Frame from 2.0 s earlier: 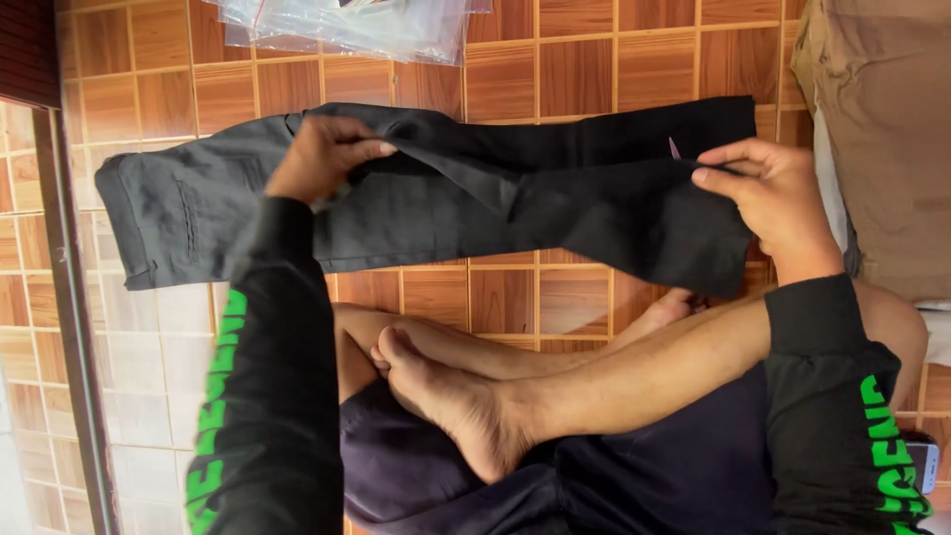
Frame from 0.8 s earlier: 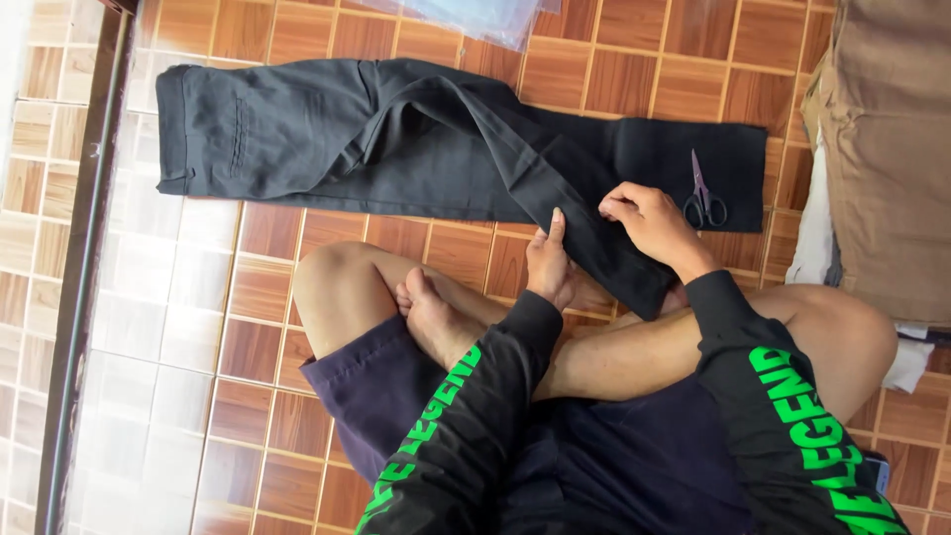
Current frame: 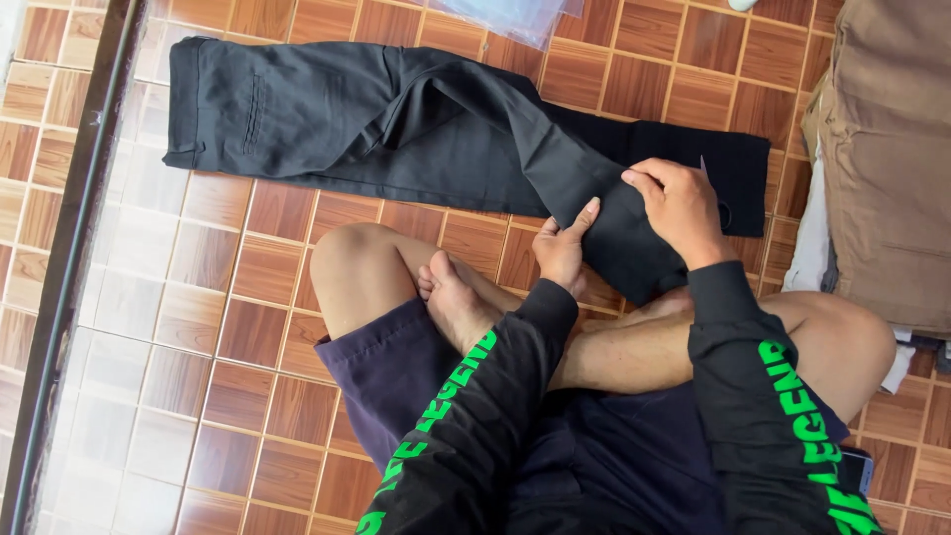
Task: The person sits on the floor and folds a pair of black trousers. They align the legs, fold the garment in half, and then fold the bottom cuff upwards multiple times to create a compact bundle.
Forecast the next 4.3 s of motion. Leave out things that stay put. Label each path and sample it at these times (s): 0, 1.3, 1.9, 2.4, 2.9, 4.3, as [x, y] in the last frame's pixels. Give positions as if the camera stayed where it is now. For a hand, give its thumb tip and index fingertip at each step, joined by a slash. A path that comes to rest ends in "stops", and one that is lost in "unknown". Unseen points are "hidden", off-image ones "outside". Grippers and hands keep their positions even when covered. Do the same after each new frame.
black trousers: [446, 134] [419, 125] [415, 123] [408, 126] [407, 122] [380, 106]
left hand: [598, 199]/[586, 209] [551, 173]/[550, 185] [558, 174]/[541, 194] [520, 161]/[510, 180] [510, 163]/[510, 180] [368, 97]/[369, 143]
right hand: [626, 173]/[625, 175] [569, 148]/[571, 149] [580, 131]/[590, 130] [581, 137]/[585, 137] [517, 123]/[516, 123] [429, 93]/[431, 83]

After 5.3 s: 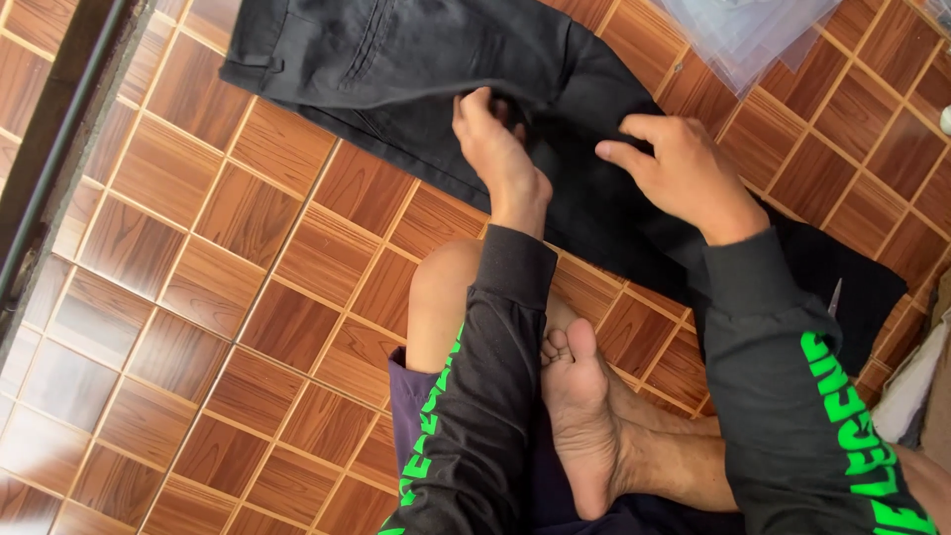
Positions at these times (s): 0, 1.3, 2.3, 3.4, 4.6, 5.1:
black trousers: [557, 134] [712, 128] [639, 170] [636, 182] [666, 160] [664, 154]
scissors with black handles: [834, 302] [834, 302] [890, 292] [906, 270] stops
left hand: [478, 94]/[485, 86] outside [664, 207]/[682, 151] [718, 427]/[731, 372] [867, 256]/[866, 264] [857, 237]/[856, 262]
right hand: [600, 147]/[656, 161] outside [892, 305]/[902, 301] [813, 344]/[897, 303] [923, 309]/[939, 293] [916, 304]/[917, 300]

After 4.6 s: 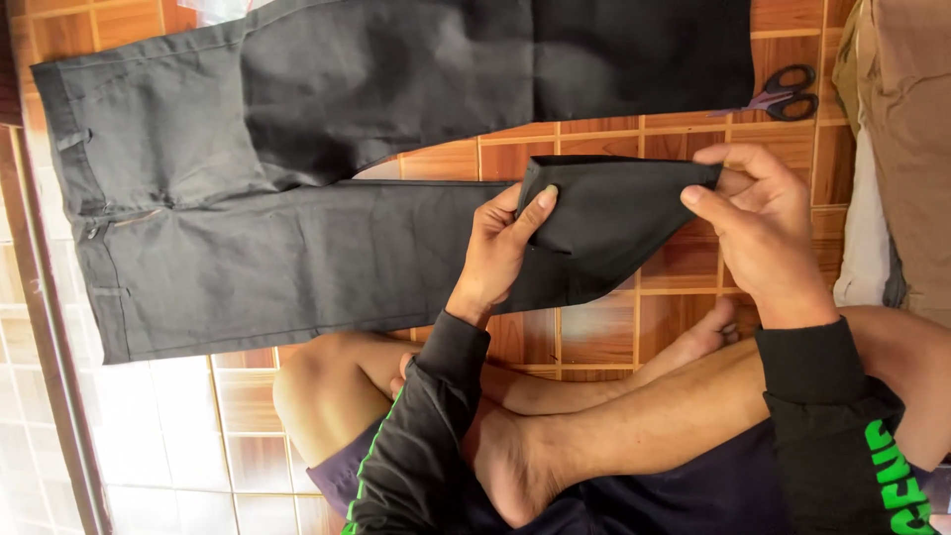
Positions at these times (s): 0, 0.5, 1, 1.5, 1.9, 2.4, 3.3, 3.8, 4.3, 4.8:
left hand: [552, 195]/[566, 199] [530, 184]/[548, 206] [518, 181]/[536, 195] [528, 196]/[536, 193] [522, 187]/[521, 152] [530, 194]/[516, 210] [523, 189]/[516, 190] [518, 188]/[520, 170] [537, 193]/[542, 195] [501, 178]/[511, 189]
right hand: [687, 190]/[696, 162] [692, 181]/[698, 173] [692, 196]/[702, 184] [678, 194]/[694, 168] [668, 198]/[677, 176] [678, 190]/[687, 182] [659, 205]/[671, 201] [659, 209]/[664, 196] [666, 188]/[664, 176] [668, 192]/[673, 189]

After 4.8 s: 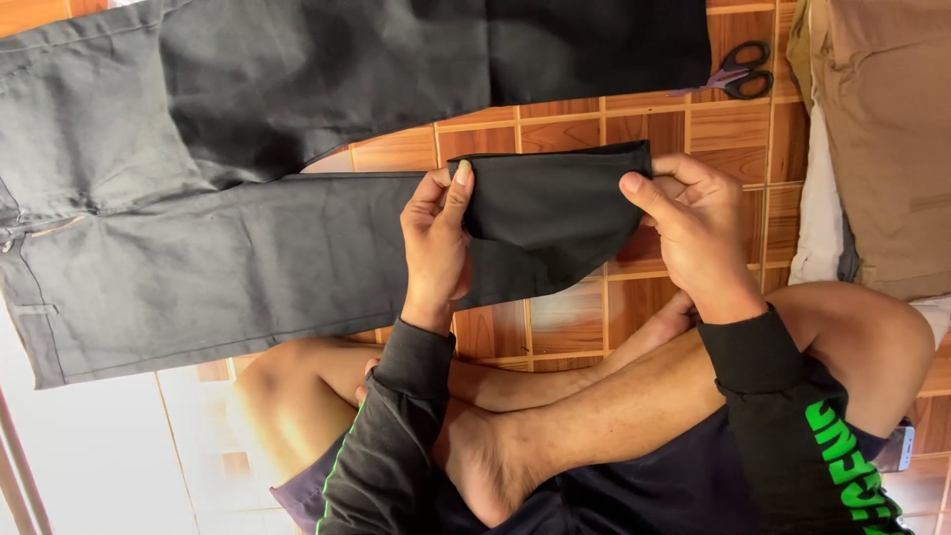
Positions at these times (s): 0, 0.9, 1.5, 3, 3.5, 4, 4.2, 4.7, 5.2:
black trousers: [319, 190] [322, 192] [310, 196] [292, 204] [296, 202] [309, 200] [314, 196] stops
left hand: [460, 172]/[471, 182] [495, 206]/[495, 210] [526, 232]/[521, 221] [499, 193]/[516, 187] [485, 179]/[507, 181] [505, 215]/[476, 208] [509, 199]/[506, 194] [496, 189]/[495, 200] [478, 175]/[495, 185]
right hand: [631, 181]/[636, 177] [638, 212]/[636, 215] [613, 239]/[580, 252] [527, 287]/[501, 296] [537, 284]/[517, 300] [682, 179]/[685, 162] [675, 173]/[667, 165] [653, 179]/[662, 173] [653, 173]/[643, 163]

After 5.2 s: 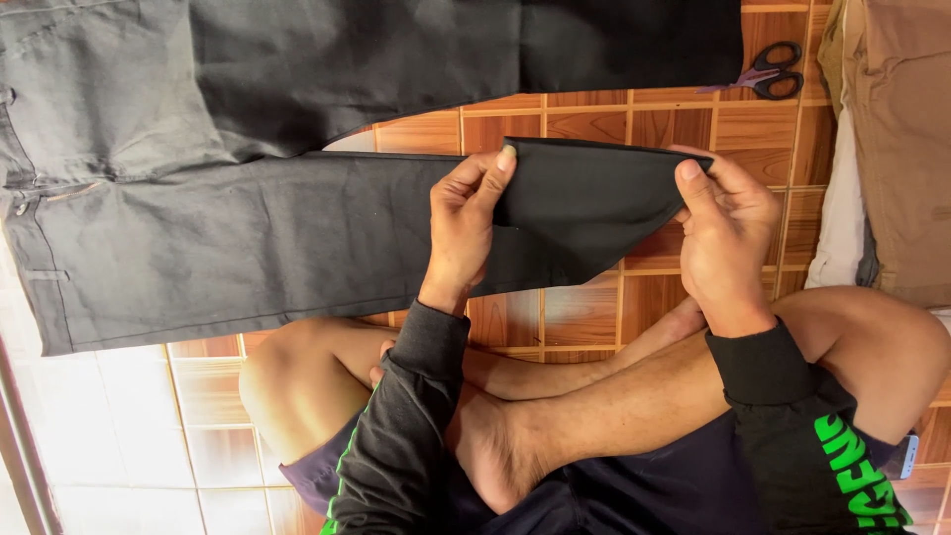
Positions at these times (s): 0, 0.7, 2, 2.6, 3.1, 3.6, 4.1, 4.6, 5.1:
black trousers: [345, 171] [346, 172] [345, 198] [333, 224] [332, 230] [336, 250] [325, 265] stops
left hand: [508, 156]/[524, 168] [532, 178]/[527, 169] [522, 205]/[541, 190] [598, 345]/[594, 331] [612, 377]/[625, 372] [571, 355]/[550, 332] [539, 371]/[551, 357] [554, 369]/[548, 395] [532, 356]/[538, 368]
right hand: [684, 164]/[673, 154] [706, 157]/[693, 164] [696, 257]/[722, 254] [619, 326]/[619, 320] [661, 326]/[668, 327] [598, 363]/[613, 395] [644, 375]/[626, 379] [600, 377]/[589, 378] [623, 385]/[605, 396]

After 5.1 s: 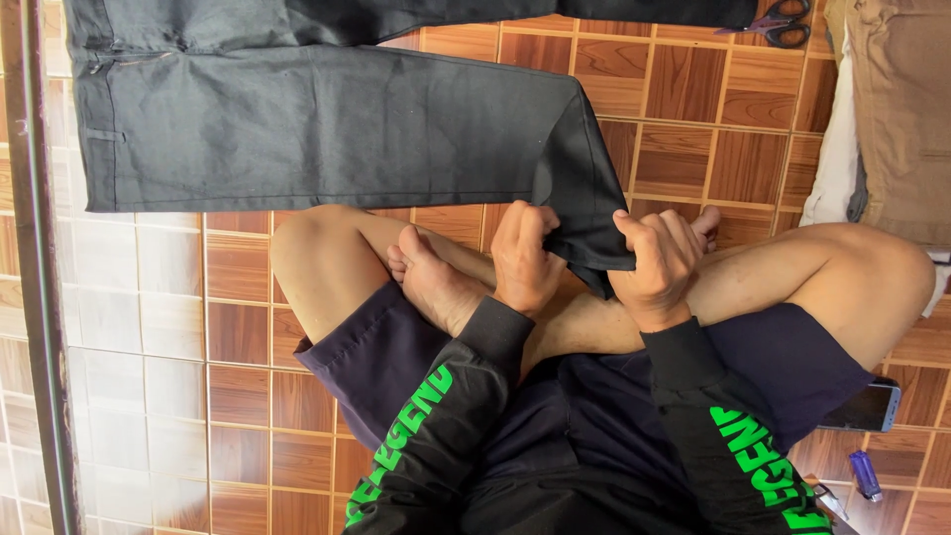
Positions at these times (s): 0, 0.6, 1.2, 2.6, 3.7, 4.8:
black trousers: [389, 74] [387, 75] [389, 71] [408, 60] [421, 19] [412, 26]
left hand: [548, 219]/[554, 224] [529, 216]/[557, 211] [560, 203]/[566, 188] [627, 122]/[613, 150] [631, 133]/[645, 103] [618, 145]/[615, 127]
right hand: [632, 204]/[615, 223] [649, 199]/[622, 208] [634, 200]/[636, 188] [637, 161]/[641, 122] [665, 103]/[661, 117] [611, 132]/[638, 134]

